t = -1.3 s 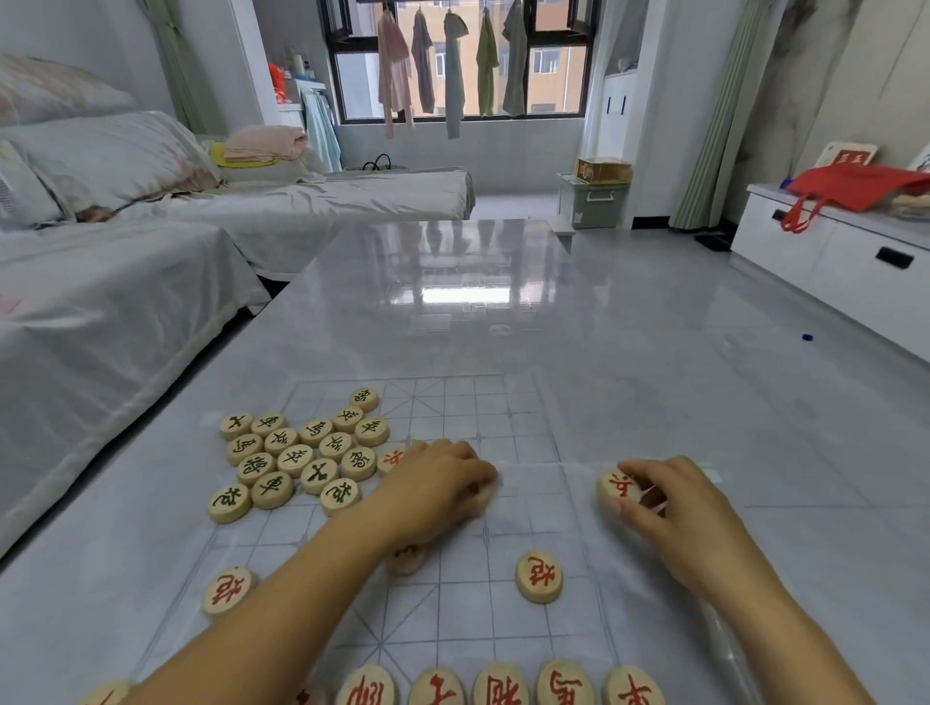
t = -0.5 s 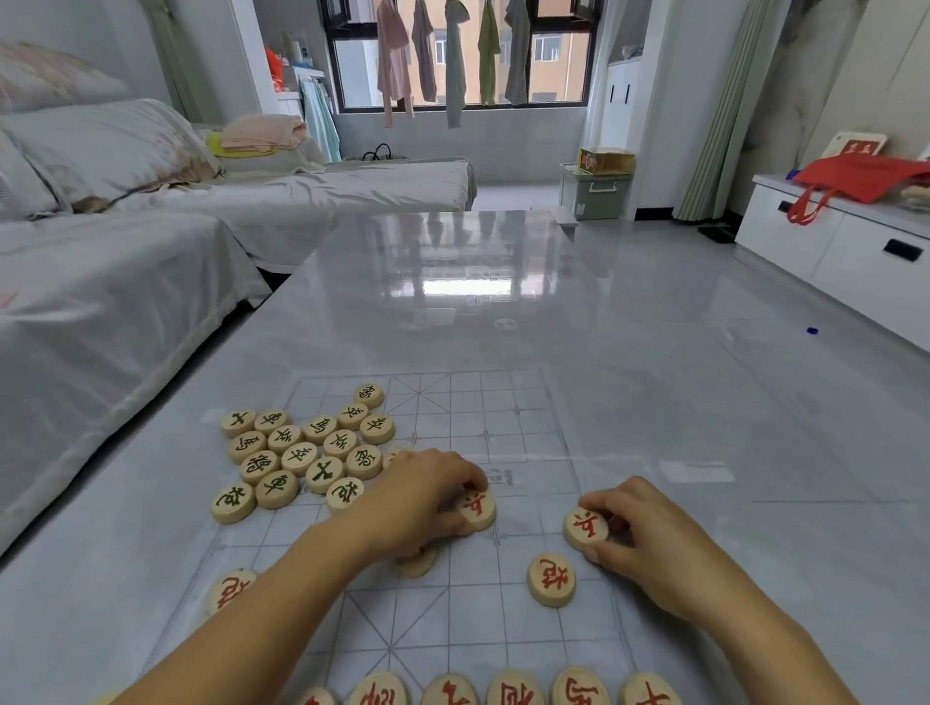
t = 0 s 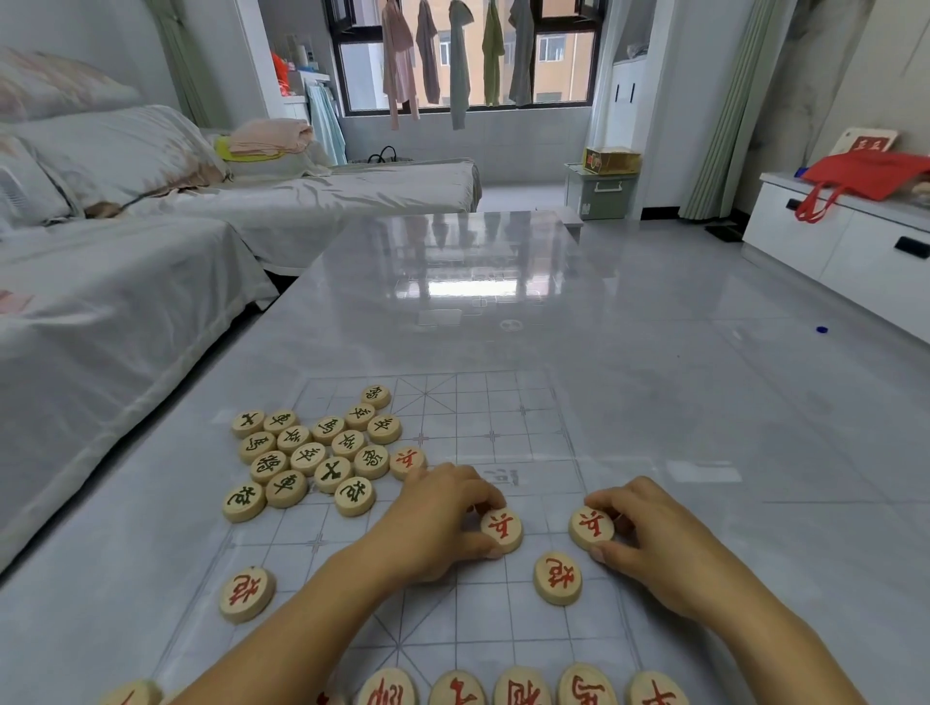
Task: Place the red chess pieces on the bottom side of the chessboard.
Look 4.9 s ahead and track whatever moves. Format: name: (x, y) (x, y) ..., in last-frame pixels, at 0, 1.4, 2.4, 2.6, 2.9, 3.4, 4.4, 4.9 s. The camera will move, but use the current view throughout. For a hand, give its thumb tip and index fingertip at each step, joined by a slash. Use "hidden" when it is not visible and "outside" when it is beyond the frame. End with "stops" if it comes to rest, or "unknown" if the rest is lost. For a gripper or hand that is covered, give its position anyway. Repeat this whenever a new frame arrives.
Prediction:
red soldier chess piece: hidden (418, 493) (418, 493) (418, 490) (313, 525) (309, 534) (319, 537) (319, 537)
red soldier chess piece: (408, 462) (408, 462) (408, 462) (408, 462) (408, 462) (408, 462) (390, 460) (210, 544)
left hand: (509, 531)/(513, 486) (334, 484)/(329, 440) (262, 507)/(262, 486) (263, 500)/(276, 484) (248, 484)/(260, 477) (266, 483)/(289, 461) (187, 501)/(192, 494) (186, 515)/(208, 500)
right hand: (581, 528)/(572, 487) (404, 539)/(392, 494) (400, 474)/(433, 443) (402, 490)/(428, 467) (298, 512)/(333, 500) (294, 535)/(318, 493) (376, 457)/(397, 451) (191, 534)/(241, 488)

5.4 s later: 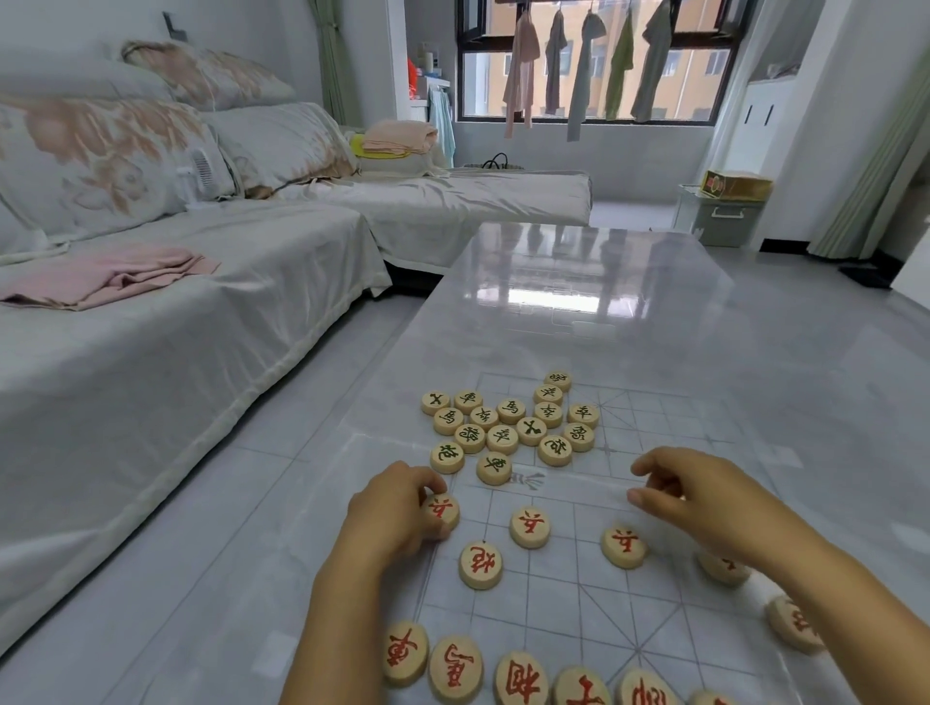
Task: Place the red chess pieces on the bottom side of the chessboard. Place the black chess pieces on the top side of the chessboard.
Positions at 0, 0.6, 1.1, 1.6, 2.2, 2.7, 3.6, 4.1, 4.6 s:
black advisor chess piece: (434, 401) (434, 401) (434, 401) (434, 401) (434, 401) (469, 386) (545, 422) stops
black advisor chess piece: (530, 430) (530, 430) (530, 430) (530, 430) (548, 406) (637, 471) stops
black elephant chess piece: (578, 436) (578, 436) (578, 436) (578, 436) (603, 427) (623, 420) hidden hidden (748, 481)
black horse chess piece: (510, 411) (510, 411) (510, 411) (510, 411) (548, 387) (604, 440) stops
black chariot chess piece: (468, 400) (468, 400) (468, 400) (468, 400) (497, 364) (559, 398) stops
black chariot chess piece: (493, 468) (493, 468) (493, 468) (490, 468) (519, 468) (545, 468) stops
black cannon chess piece: (555, 449) (555, 449) (555, 449) (555, 449) (577, 418) (585, 416) (707, 465) (718, 467) (718, 467)
black soldier chess piece: (484, 417) (484, 417) (484, 417) (484, 417) (484, 417) (484, 417) (630, 413) (663, 448) (663, 448)
black soldier chess piece: (548, 414) (548, 414) (548, 414) (548, 414) (574, 392) (581, 388) (675, 410) (697, 401) (697, 401)
left hand: (450, 521)/(445, 479) (449, 520)/(442, 471) (455, 491)/(441, 454) (521, 492)/(493, 403) (559, 429)/(538, 376) (501, 431)/(480, 375) (568, 399)/(562, 370) (533, 401)/(548, 385) (527, 405)/(537, 379)
right hand: (624, 485)/(625, 461) (818, 539)/(803, 518) (833, 561)/(799, 530) (600, 471)/(593, 401) (571, 428)/(556, 390) (627, 432)/(613, 401) (673, 422)/(628, 401) (575, 366)/(553, 352) (653, 395)/(629, 377)

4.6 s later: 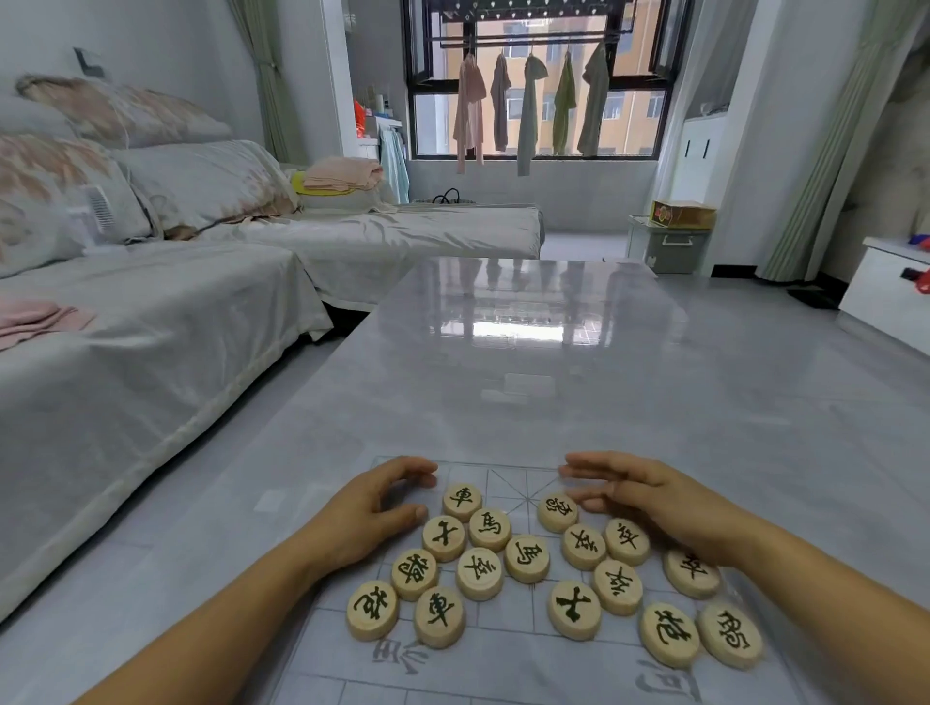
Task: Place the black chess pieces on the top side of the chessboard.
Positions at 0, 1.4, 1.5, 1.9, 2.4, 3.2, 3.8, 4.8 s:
black general chess piece: (414, 573) (414, 573) (414, 573) (409, 570) (529, 459) stops
black advisor chess piece: (574, 609) (574, 609) (574, 609) (574, 609) (574, 609) (574, 609) (574, 609) (587, 462)
left hand: (428, 504)/(440, 467) (429, 506)/(442, 502) (427, 506)/(435, 504) (421, 503)/(429, 504) (424, 503)/(430, 502) stops
right hand: (594, 482)/(561, 458) (585, 534)/(571, 531) (550, 538)/(533, 540) (389, 572)/(410, 539) (537, 470)/(510, 442) (522, 477)/(510, 438) (646, 442)/(637, 433) (566, 467)/(567, 432)

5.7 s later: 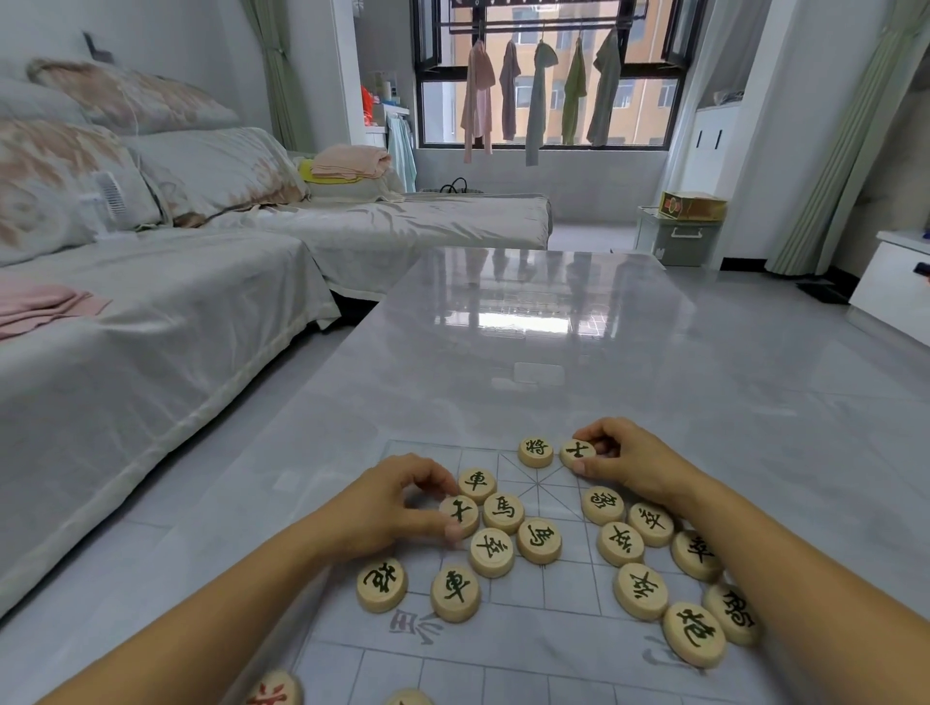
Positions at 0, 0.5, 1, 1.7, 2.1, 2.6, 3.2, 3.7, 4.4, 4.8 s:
black advisor chess piece: (458, 515) (437, 433) (483, 448) (490, 446) stops
black elephant chess piece: (602, 503) (602, 503) (602, 503) (602, 503) (602, 503) (602, 503) (634, 458) (626, 457) (620, 455) (619, 454)
black chariot chess piece: (477, 484) (477, 484) (477, 484) (477, 484) (477, 484) (451, 510) stops
left hand: (468, 530)/(460, 490) (460, 429)/(436, 421) (482, 456)/(480, 436) (501, 453)/(482, 428) (475, 461)/(477, 447) (460, 544)/(467, 484) (468, 544)/(463, 497) (467, 539)/(467, 487) (474, 511)/(491, 468) (569, 528)/(585, 493)
right hand: (568, 461)/(570, 435) (567, 457)/(571, 434) (573, 461)/(570, 434) (571, 461)/(572, 436) (579, 446)/(573, 424) (601, 432)/(586, 422) (613, 462)/(613, 438) (615, 464)/(612, 432) (616, 467)/(611, 424) (626, 461)/(614, 426)

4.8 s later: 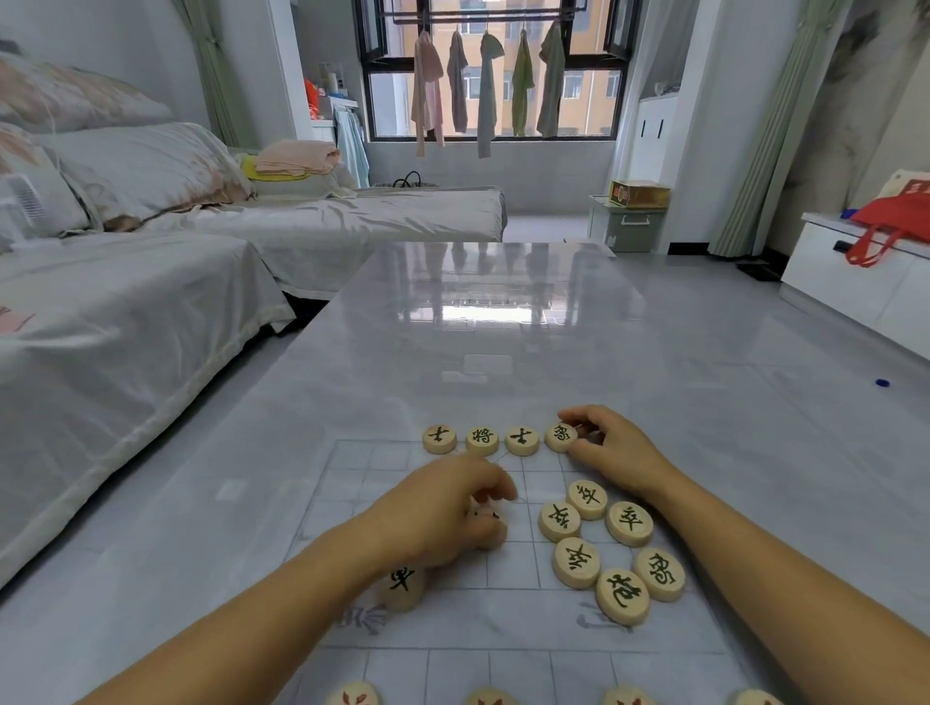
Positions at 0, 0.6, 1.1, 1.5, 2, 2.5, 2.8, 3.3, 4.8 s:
black elephant chess piece: (660, 571) (660, 571) (651, 549) (367, 437) (404, 438) stops
black horse chess piece: (451, 501) (451, 501) (451, 501) (451, 501) (451, 501) (451, 501) (451, 501) (451, 501) (610, 437)
black soldier chess piece: (575, 561) (553, 575) stops
left hand: (508, 510)/(523, 475) (570, 586)/(579, 528) (641, 539)/(625, 493) (383, 446)/(367, 429) (417, 441)/(401, 420) (413, 441)/(400, 419) (401, 447)/(392, 418) (393, 501)/(393, 478) (399, 518)/(402, 467)
right hand: (567, 442)/(556, 410) (572, 438)/(555, 413) (559, 443)/(554, 416) (558, 445)/(552, 417) (558, 445)/(553, 417) (556, 447)/(551, 418) (558, 438)/(554, 411) (590, 417)/(571, 421) (587, 441)/(600, 431)

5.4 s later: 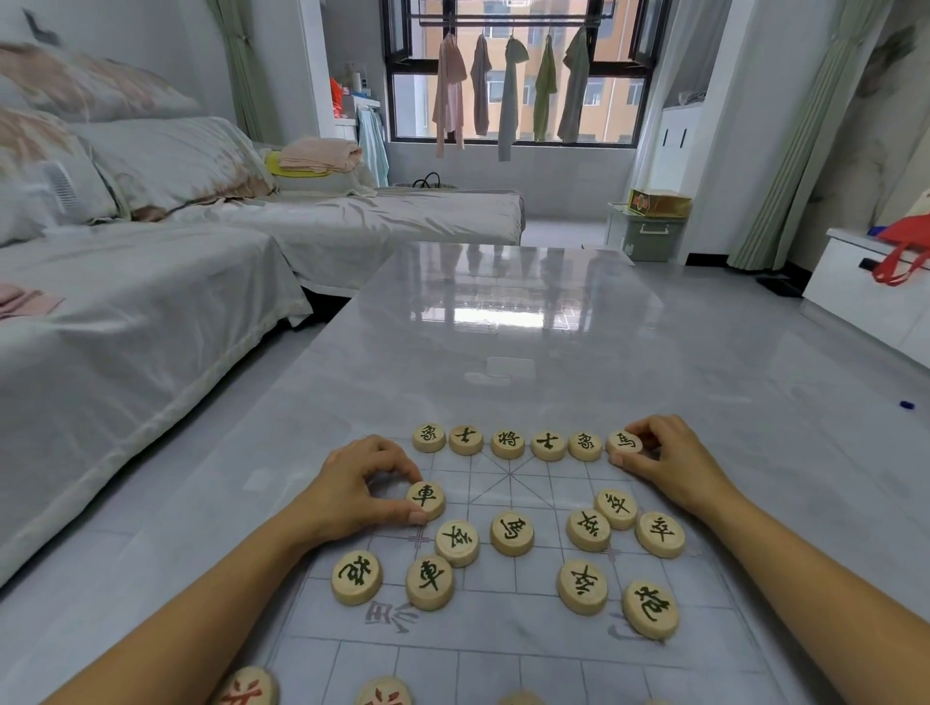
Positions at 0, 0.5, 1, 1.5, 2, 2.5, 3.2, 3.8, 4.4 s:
black horse chess piece: (511, 532) (511, 532) (394, 433) stops
black chariot chess piece: (424, 500) (423, 501) (423, 501) (423, 501) (423, 501) (423, 501) (379, 482) stops
left hand: (428, 515)/(429, 471) (447, 515)/(443, 469) (417, 441)/(405, 413) (395, 444)/(389, 415) (402, 440)/(388, 411) (365, 576)/(381, 520) (392, 494)/(388, 465) (386, 492)/(386, 462) (388, 489)/(383, 459)
right hand: (608, 453)/(621, 431) (613, 456)/(619, 433) (611, 458)/(618, 432) (617, 460)/(617, 432) (615, 458)/(618, 432) (641, 428)/(635, 419) (654, 432)/(641, 430) (623, 605)/(623, 570) (579, 500)/(570, 484)

